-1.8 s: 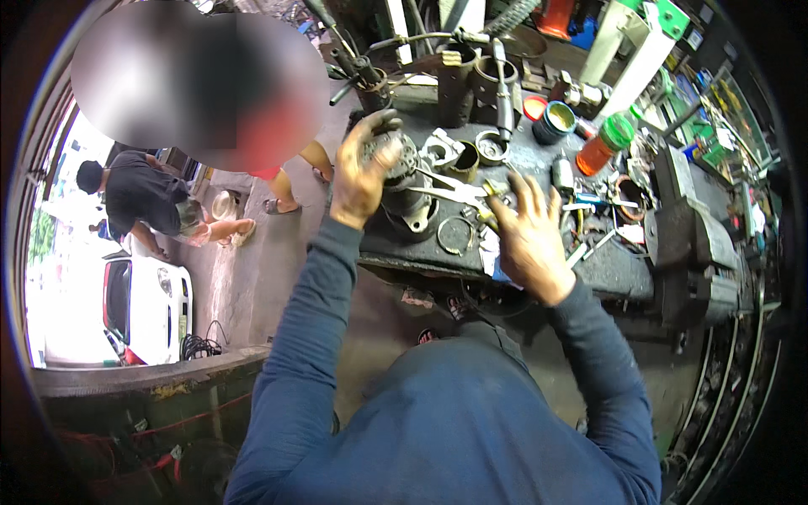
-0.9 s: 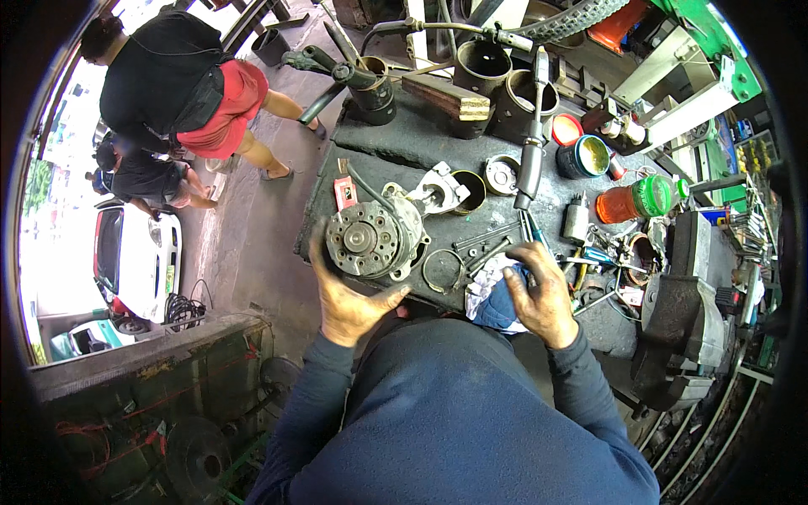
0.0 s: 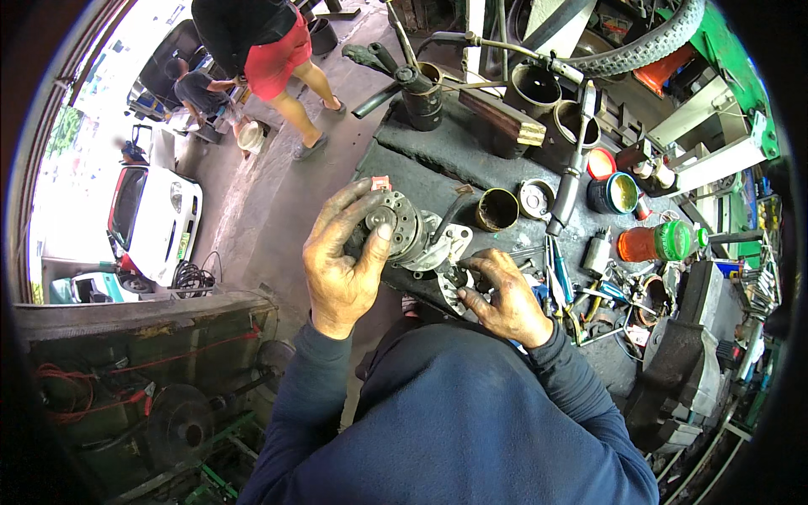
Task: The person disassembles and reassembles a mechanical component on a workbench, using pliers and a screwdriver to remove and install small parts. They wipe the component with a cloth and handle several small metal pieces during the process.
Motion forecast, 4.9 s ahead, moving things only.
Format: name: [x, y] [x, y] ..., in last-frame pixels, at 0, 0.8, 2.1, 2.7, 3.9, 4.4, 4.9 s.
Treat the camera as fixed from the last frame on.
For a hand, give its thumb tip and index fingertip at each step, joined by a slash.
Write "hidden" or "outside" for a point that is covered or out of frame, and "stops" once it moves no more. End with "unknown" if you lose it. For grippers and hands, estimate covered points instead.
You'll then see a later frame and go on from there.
starter motor body: [409, 234] [413, 232] [413, 232] [413, 232] [444, 250] [441, 255] [415, 238]
grey metal end cap: [537, 198] [530, 197] [311, 226] [375, 218] [387, 220] [389, 226] [383, 220]
black-handled screwdriver: hidden [542, 312] hidden hidden [495, 240] [425, 225] [547, 303]
left hand: [387, 233]/[375, 198] [306, 265]/[315, 220] [361, 280]/[307, 195] [413, 275]/[378, 205] [438, 277]/[389, 198] [441, 268]/[391, 191] [379, 312]/[368, 302]
right hand: [463, 296]/[467, 266] [533, 225]/[547, 197] [416, 277]/[445, 185] [509, 291]/[513, 277] [481, 254]/[482, 265] [455, 196]/[421, 214] [547, 314]/[550, 306]

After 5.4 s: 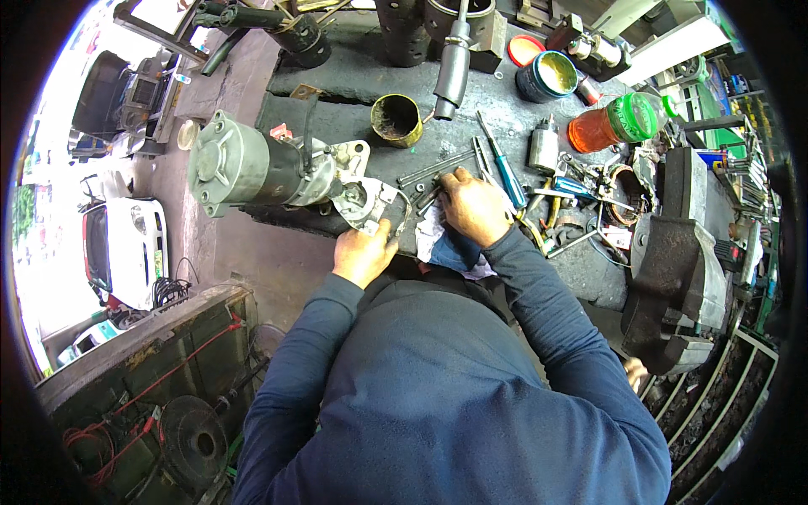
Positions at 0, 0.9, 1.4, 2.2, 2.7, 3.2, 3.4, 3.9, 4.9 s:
blue and white cloth: [449, 245] [449, 245] [449, 245] [449, 245] [449, 245] [456, 233] [455, 237] [505, 196] [460, 274]
pair of long metal bolts: [434, 168] [434, 168] [429, 167] [437, 164] [479, 142] [450, 233] [459, 240] hidden hidden
left hand: [394, 244]/[382, 229] [400, 195]/[413, 189] [414, 225]/[403, 218] [383, 261]/[388, 255] [440, 268]/[435, 276] [455, 246]/[439, 252] [452, 244]/[453, 240] [492, 220]/[484, 223] [451, 251]/[472, 246]
right hand: [443, 196]/[445, 186] [464, 172]/[467, 171] [470, 158]/[471, 155] [473, 159]/[469, 149] [525, 147]/[525, 141] [464, 258]/[461, 264] [470, 253]/[466, 260] [486, 237]/[481, 238] [485, 261]/[481, 267]

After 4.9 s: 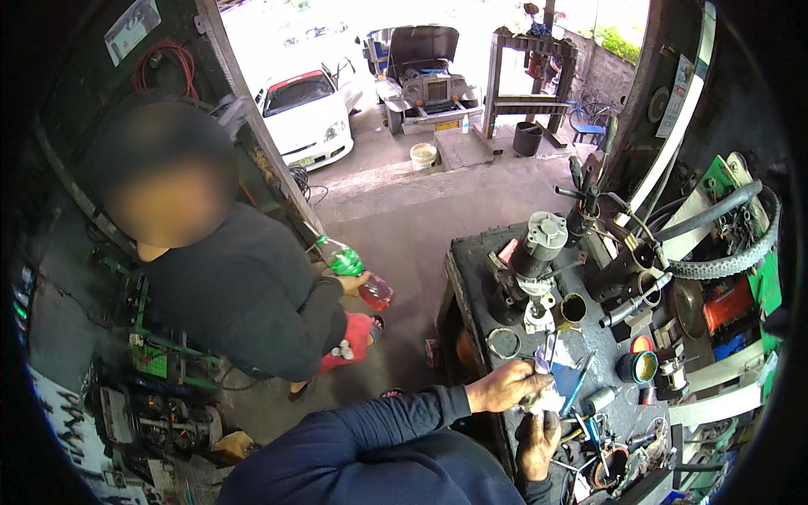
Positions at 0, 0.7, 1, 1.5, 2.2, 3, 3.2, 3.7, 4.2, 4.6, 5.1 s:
blue and white cloth: [555, 381] [401, 388] [420, 332] [442, 383] [472, 290] [489, 296] [511, 314] [571, 403] stops
pair of long metal bolts: hidden [443, 402] [444, 377] [456, 360] [474, 332] [475, 350] [502, 361] [594, 418] [576, 405] hidden hidden
left hand: [548, 377]/[547, 391] [415, 388]/[399, 397] [416, 342]/[413, 335] [442, 380]/[453, 367] [457, 272]/[467, 281] [475, 262]/[491, 272] [511, 293]/[510, 309] [579, 372]/[571, 388] [401, 357]/[406, 353] [366, 326]/[368, 321] [393, 249]/[402, 251]
right hand: [538, 407]/[528, 411] [467, 418]/[469, 409] [463, 390]/[461, 395] [442, 345]/[443, 332] [462, 334]/[475, 336] [473, 357]/[465, 380] [494, 370]/[501, 387] [568, 440]/[552, 450] [560, 418]/[549, 430] [463, 413]/[482, 400] [403, 243]/[412, 238]

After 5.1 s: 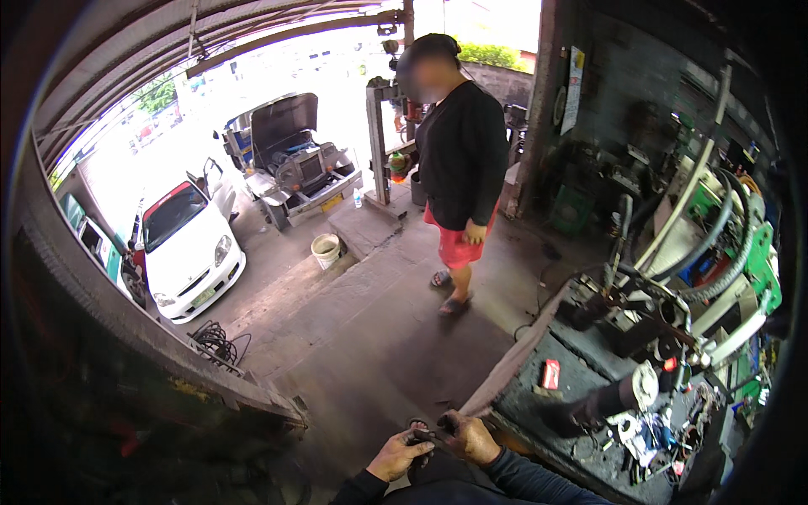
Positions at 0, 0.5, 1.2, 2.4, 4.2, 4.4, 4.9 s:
left hand: [427, 443]/[432, 435] [387, 346]/[390, 346] [432, 214]/[435, 213] [467, 127]/[468, 130] [493, 109]/[494, 111] stops
right hand: [437, 434]/[440, 421] [427, 322]/[433, 319] [460, 214]/[461, 219] [479, 132]/[477, 134] [497, 110]/[496, 110] stops

